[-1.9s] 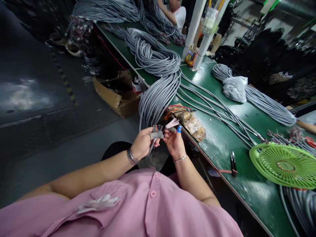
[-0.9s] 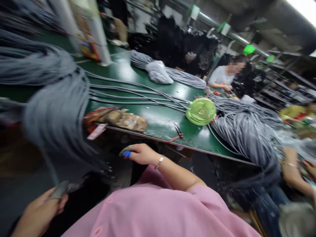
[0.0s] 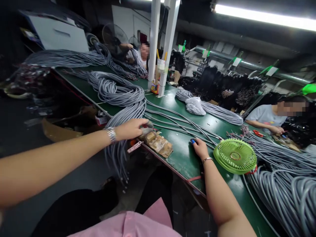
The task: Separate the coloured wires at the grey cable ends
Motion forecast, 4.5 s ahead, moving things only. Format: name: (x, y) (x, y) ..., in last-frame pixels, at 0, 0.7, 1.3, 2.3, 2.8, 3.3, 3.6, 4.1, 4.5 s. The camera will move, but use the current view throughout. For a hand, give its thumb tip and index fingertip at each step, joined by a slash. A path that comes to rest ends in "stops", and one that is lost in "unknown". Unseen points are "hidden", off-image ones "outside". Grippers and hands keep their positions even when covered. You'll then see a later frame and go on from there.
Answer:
bunch of grey cables with coloured wire ends: (201, 137) (204, 139) (187, 60) (37, 195) (81, 176) (82, 187) (61, 192) (60, 182) (90, 178)
left hand: (150, 126)/(148, 123) (180, 134)/(181, 131) (156, 72)/(153, 80) (68, 204)/(66, 202) (104, 185)/(99, 193) (102, 204)/(95, 210) (78, 187)/(90, 189) unknown
right hand: (193, 142)/(191, 141) (192, 142)/(190, 142) (192, 142)/(191, 142) (190, 143)/(189, 141) (96, 186)/(101, 175) (88, 196)/(90, 196) (116, 178)/(112, 181) (116, 181)/(115, 186) (106, 180)/(106, 190)

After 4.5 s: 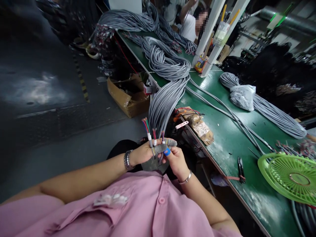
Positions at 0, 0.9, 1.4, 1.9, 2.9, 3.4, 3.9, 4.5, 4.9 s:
bunch of grey cables with coloured wire ends: (155, 144) (158, 137) (160, 135) (154, 131) (157, 135) (158, 137) (157, 137) (156, 136) (158, 131)
left hand: (166, 149)/(174, 143) (168, 142)/(162, 147) (168, 140)/(163, 143) (164, 133)/(162, 138) (167, 138)/(163, 143) (166, 143)/(162, 147) (166, 144)/(163, 147) (166, 140)/(163, 144) (167, 134)/(163, 138)
right hand: (163, 150)/(160, 156) (167, 136)/(169, 136) (169, 135)/(172, 137) (169, 137)/(170, 140) (170, 137)/(171, 139) (170, 137)/(173, 130) (169, 138)/(169, 132) (170, 137)/(170, 139) (186, 130)/(178, 133)

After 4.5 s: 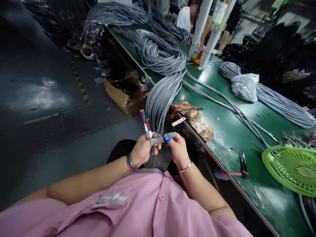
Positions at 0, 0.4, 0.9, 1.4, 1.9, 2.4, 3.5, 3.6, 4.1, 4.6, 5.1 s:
bunch of grey cables with coloured wire ends: (151, 136) (152, 131) (159, 127) (161, 127) (158, 128) (160, 128) (159, 128) (158, 129) (160, 140) (159, 137) (154, 134)
left hand: (162, 140)/(159, 144) (162, 133)/(159, 138) (168, 130)/(164, 133) (170, 131)/(166, 134) (168, 131)/(165, 134) (170, 130)/(167, 133) (169, 130)/(166, 133) (168, 131)/(165, 135) (169, 146)/(167, 148) (169, 142)/(166, 146) (164, 136)/(163, 140)
right hand: (165, 136)/(167, 138) (183, 128)/(175, 131) (186, 122)/(177, 126) (186, 118)/(178, 121) (184, 121)/(178, 123) (184, 118)/(177, 119) (187, 119)/(177, 121) (187, 121)/(175, 123) (167, 139)/(169, 139) (170, 137)/(171, 137) (169, 134)/(170, 136)

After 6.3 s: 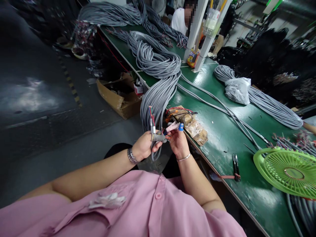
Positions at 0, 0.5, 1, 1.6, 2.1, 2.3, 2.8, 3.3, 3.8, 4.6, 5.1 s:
bunch of grey cables with coloured wire ends: (155, 134) (153, 133) (154, 133) (150, 135) (153, 134) (153, 134) (151, 135) (153, 134) (152, 142) (151, 141) (148, 138)
left hand: (165, 137)/(162, 141) (162, 135)/(161, 138) (163, 135)/(161, 138) (160, 136)/(158, 139) (163, 136)/(161, 138) (163, 136)/(161, 138) (161, 136)/(160, 139) (163, 136)/(161, 138) (162, 148)/(160, 151) (162, 145)/(160, 148) (157, 140)/(156, 143)
right hand: (182, 123)/(172, 126) (178, 126)/(173, 129) (179, 124)/(172, 127) (178, 125)/(171, 127) (179, 122)/(171, 124) (181, 123)/(171, 124) (179, 125)/(172, 127) (181, 123)/(171, 126) (162, 142)/(165, 142) (161, 140)/(162, 141) (163, 139)/(164, 141)

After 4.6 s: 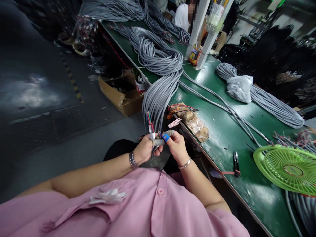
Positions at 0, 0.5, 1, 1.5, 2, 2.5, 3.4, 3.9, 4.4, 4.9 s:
bunch of grey cables with coloured wire ends: (154, 137) (151, 134) (156, 130) (158, 129) (158, 131) (157, 130) (155, 129) (157, 129) (152, 130) (152, 127)
left hand: (164, 141)/(162, 143) (159, 136)/(159, 139) (166, 133)/(163, 137) (168, 132)/(166, 136) (166, 134)/(165, 137) (166, 131)/(164, 134) (163, 130)/(162, 133) (165, 130)/(163, 133) (161, 131)/(159, 133) (162, 128)/(161, 131)
right hand: (164, 136)/(164, 137) (166, 135)/(166, 137) (178, 122)/(172, 126) (181, 121)/(174, 124) (184, 121)/(174, 123) (181, 121)/(173, 123) (182, 122)/(176, 124) (182, 119)/(174, 121) (183, 125)/(173, 127) (181, 123)/(176, 126)

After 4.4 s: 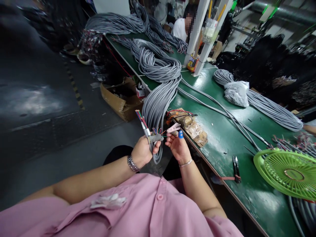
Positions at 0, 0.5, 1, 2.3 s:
bunch of grey cables with coloured wire ends: (151, 135) (151, 132) (153, 133) (132, 150)
left hand: (160, 137)/(158, 139) (161, 133)/(159, 136) (160, 134)/(160, 135) (144, 145)/(152, 158)
right hand: (182, 130)/(171, 132) (179, 128)/(175, 131) (178, 125)/(174, 126) (180, 148)/(178, 147)

